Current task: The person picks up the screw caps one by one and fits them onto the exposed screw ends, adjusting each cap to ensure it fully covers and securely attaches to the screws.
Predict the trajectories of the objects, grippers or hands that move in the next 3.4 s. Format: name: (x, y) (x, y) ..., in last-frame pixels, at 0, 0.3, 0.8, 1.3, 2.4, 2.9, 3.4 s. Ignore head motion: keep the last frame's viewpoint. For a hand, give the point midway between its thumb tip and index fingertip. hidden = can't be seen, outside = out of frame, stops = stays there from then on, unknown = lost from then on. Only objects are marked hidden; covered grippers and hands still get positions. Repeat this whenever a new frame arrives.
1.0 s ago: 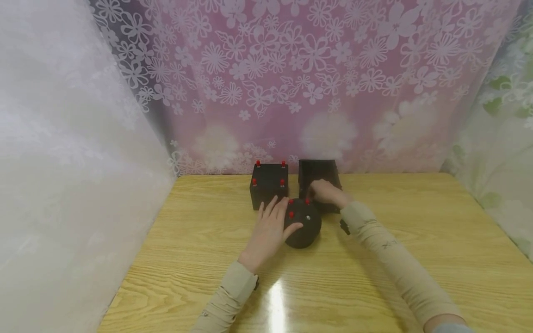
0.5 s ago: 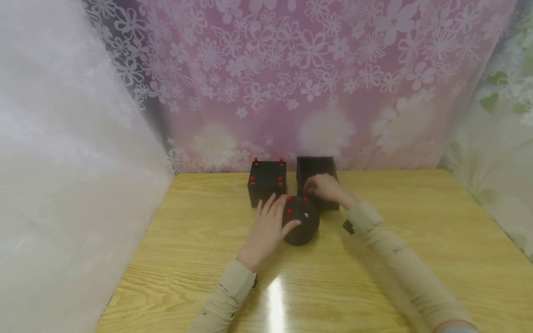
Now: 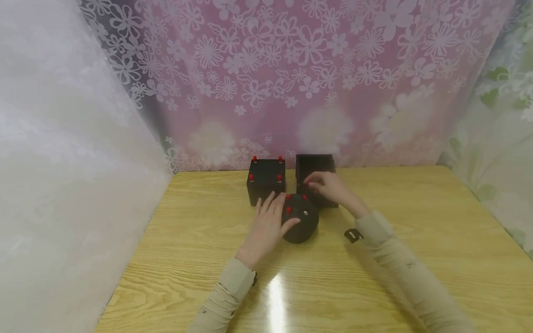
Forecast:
small red screw cap: (309, 185) (310, 189) (313, 194) (314, 199) (307, 210) stops
right hand: (312, 183) (314, 185) (320, 191) (318, 199) (312, 210) (311, 211) (314, 206)

